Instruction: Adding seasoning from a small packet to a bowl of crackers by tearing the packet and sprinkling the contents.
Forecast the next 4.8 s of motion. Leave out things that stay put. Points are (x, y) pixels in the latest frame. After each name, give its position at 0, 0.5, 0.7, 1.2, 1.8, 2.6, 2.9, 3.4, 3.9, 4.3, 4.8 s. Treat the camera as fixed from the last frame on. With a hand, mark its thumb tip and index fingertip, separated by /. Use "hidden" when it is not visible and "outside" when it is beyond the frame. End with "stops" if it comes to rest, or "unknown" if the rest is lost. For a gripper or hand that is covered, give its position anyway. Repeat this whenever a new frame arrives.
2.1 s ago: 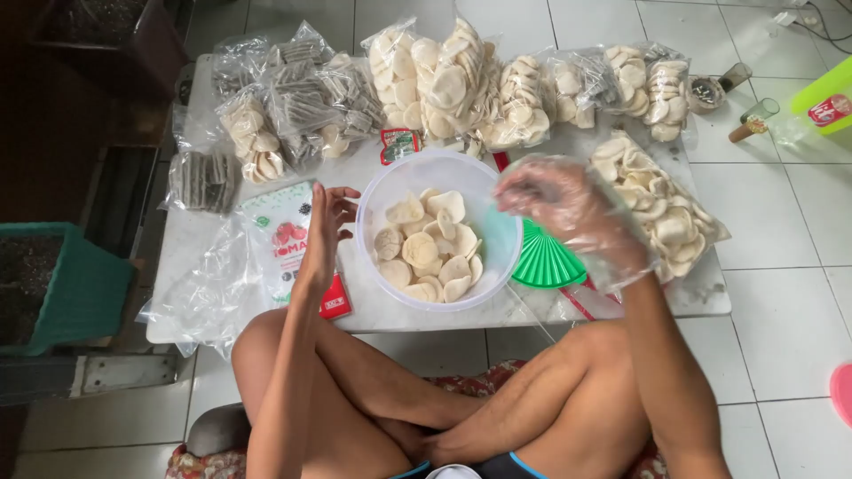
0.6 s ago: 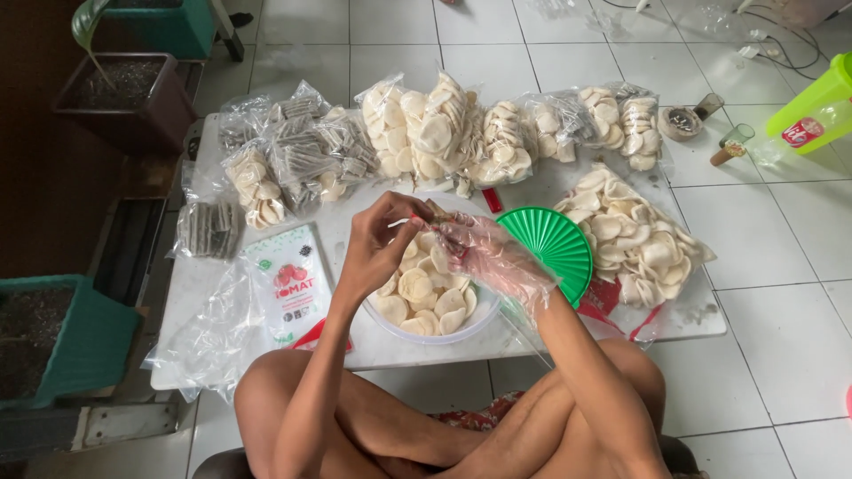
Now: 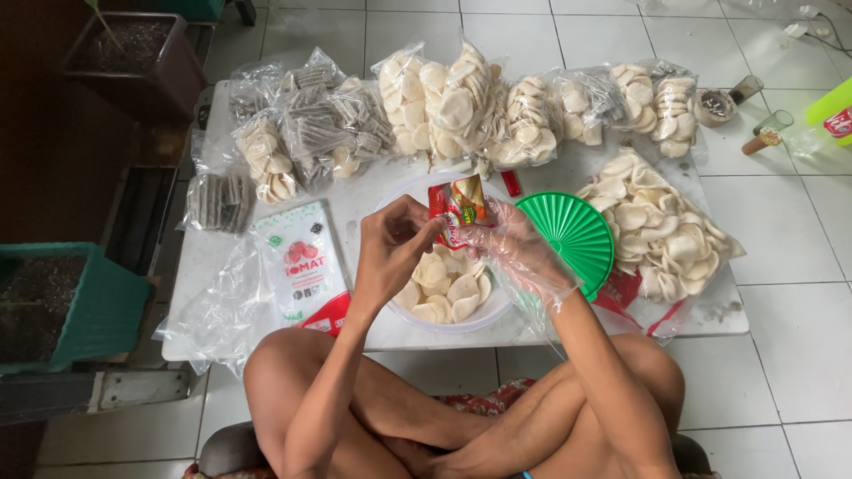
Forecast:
small red seasoning packet: (459, 210) (469, 210) (474, 215) (465, 213) (448, 221) (449, 239) (471, 234) (446, 235) (478, 220) (454, 234) (468, 232)
left hand: (446, 223)/(435, 230) (458, 225)/(440, 223) (459, 224)/(444, 225) (449, 229)/(444, 234) (435, 248)/(428, 253) (432, 258)/(429, 263) (453, 241)/(448, 249) (430, 251)/(427, 255) (454, 232)/(450, 233) (436, 245)/(433, 252) (446, 243)/(442, 246)
right hand: (452, 232)/(459, 217) (460, 243)/(469, 238) (452, 246)/(460, 246) (452, 218)/(467, 219) (452, 226)/(473, 224) (432, 254)/(455, 244) (455, 249)/(479, 240) (426, 251)/(452, 248) (451, 243)/(478, 236) (444, 248)/(470, 252) (450, 253)/(477, 239)

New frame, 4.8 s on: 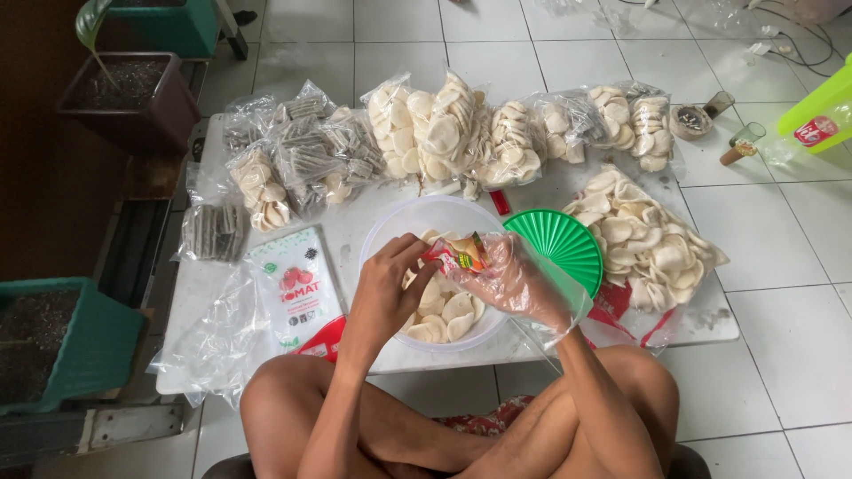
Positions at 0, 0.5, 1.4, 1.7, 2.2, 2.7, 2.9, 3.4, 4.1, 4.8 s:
small red seasoning packet: (458, 254) (442, 258) (442, 262) (457, 253) (451, 260) (461, 252) (453, 253) (457, 257) (443, 265) (442, 269)
left hand: (437, 265)/(433, 268) (418, 274)/(415, 277) (429, 282)/(430, 290) (448, 271)/(443, 280) (438, 284)/(433, 290) (442, 269)/(438, 273) (431, 265)/(430, 268) (445, 280)/(445, 282) (424, 284)/(423, 289) (429, 287)/(433, 293)

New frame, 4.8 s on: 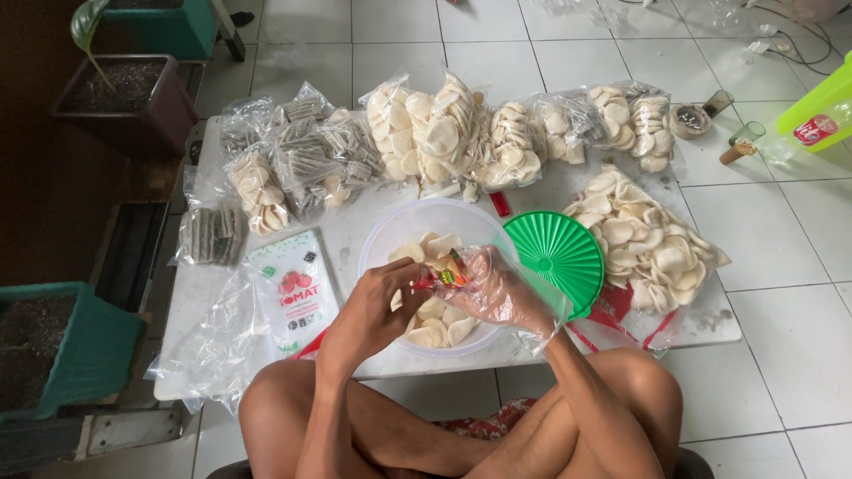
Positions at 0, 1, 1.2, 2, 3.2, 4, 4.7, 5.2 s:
small red seasoning packet: (442, 273) (438, 272) (446, 269) (440, 267) (451, 255) (457, 240) (445, 251) (455, 249)
left hand: (429, 292)/(433, 298) (424, 294)/(424, 300) (429, 288)/(425, 291) (417, 281)/(416, 286) (437, 278)/(427, 287) (435, 262)/(432, 268) (424, 270)/(419, 276) (435, 267)/(434, 272)
right hand: (443, 290)/(461, 271) (441, 292)/(456, 269) (441, 288)/(461, 262) (435, 290)/(454, 269) (440, 281)/(457, 273) (435, 264)/(449, 252) (423, 274)/(447, 271) (445, 266)/(478, 266)

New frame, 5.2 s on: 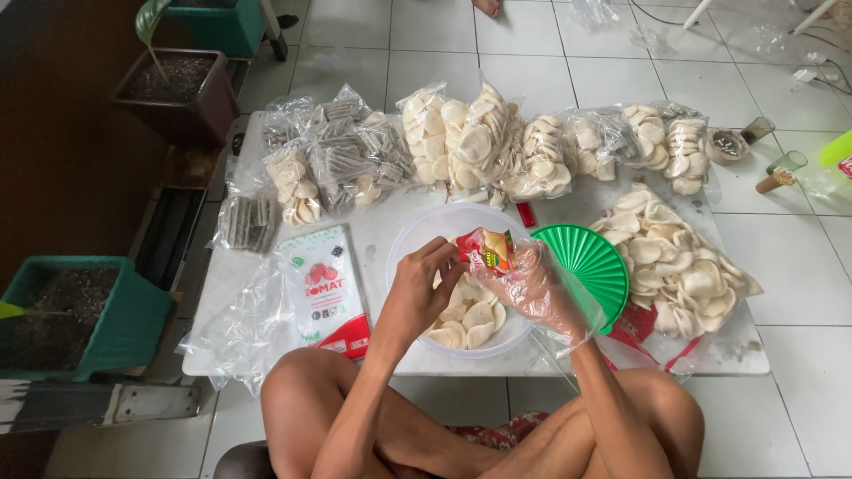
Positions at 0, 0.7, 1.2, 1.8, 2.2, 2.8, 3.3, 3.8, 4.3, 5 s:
left hand: (465, 267)/(463, 272) (456, 271)/(453, 276) (465, 265)/(462, 272) (457, 282)/(450, 289) (466, 269)/(461, 276) (461, 269)/(452, 280) (453, 280)/(447, 289) (471, 269)/(464, 279) (460, 265)/(453, 273) (475, 280)/(466, 287)
right hand: (472, 268)/(505, 271) (458, 271)/(480, 276) (487, 260)/(510, 266) (459, 278)/(484, 276) (470, 269)/(496, 272) (472, 278)/(494, 278) (468, 283)/(491, 280) (471, 273)/(498, 278) (475, 268)/(496, 272) (473, 271)/(502, 260)

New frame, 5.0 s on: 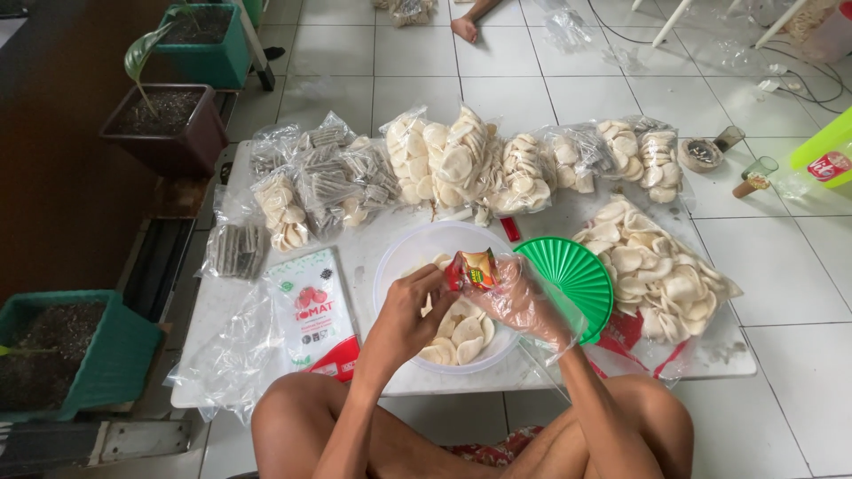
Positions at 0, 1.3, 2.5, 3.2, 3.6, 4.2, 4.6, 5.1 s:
small red seasoning packet: (471, 271) (453, 270) (476, 269) (461, 273) (459, 275) (469, 270) (467, 256) (462, 253)
left hand: (458, 295)/(450, 303) (435, 288)/(429, 296) (462, 288)/(454, 299) (443, 293)/(435, 301) (438, 294)/(434, 303) (450, 285)/(445, 293) (442, 273)/(440, 283) (449, 275)/(446, 293)
right hand: (457, 286)/(485, 275) (445, 289)/(466, 288) (461, 283)/(491, 277) (431, 289)/(462, 286) (447, 296)/(470, 292) (458, 288)/(487, 277) (449, 282)/(454, 277) (460, 270)/(470, 277)

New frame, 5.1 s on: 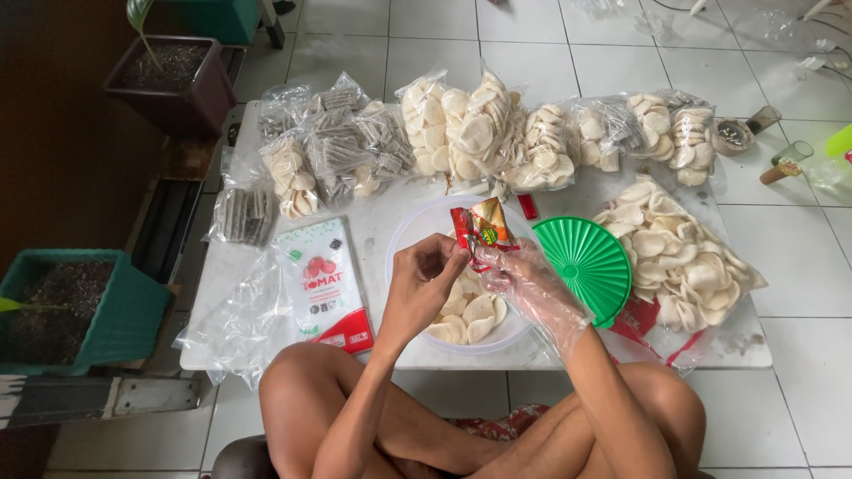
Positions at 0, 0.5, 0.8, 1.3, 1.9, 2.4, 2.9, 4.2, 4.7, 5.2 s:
small red seasoning packet: (482, 230) (481, 232) (484, 228) (482, 232) (489, 238) (483, 245) (490, 243) (487, 248) (480, 251) (485, 246)
left hand: (468, 253)/(464, 272) (464, 252)/(459, 270) (461, 250)/(458, 265) (461, 251)/(462, 258) (471, 255)/(470, 266) (466, 270)/(456, 279) (473, 264)/(462, 277) (475, 272)/(463, 285) (462, 277)/(456, 287) (463, 272)/(459, 285)
right hand: (478, 248)/(489, 255) (489, 265)/(484, 262) (466, 258)/(470, 249) (470, 257)/(489, 260) (474, 249)/(499, 260) (476, 257)/(497, 253) (471, 255)/(510, 260) (467, 268)/(502, 245) (464, 269)/(500, 244) (452, 274)/(487, 246)

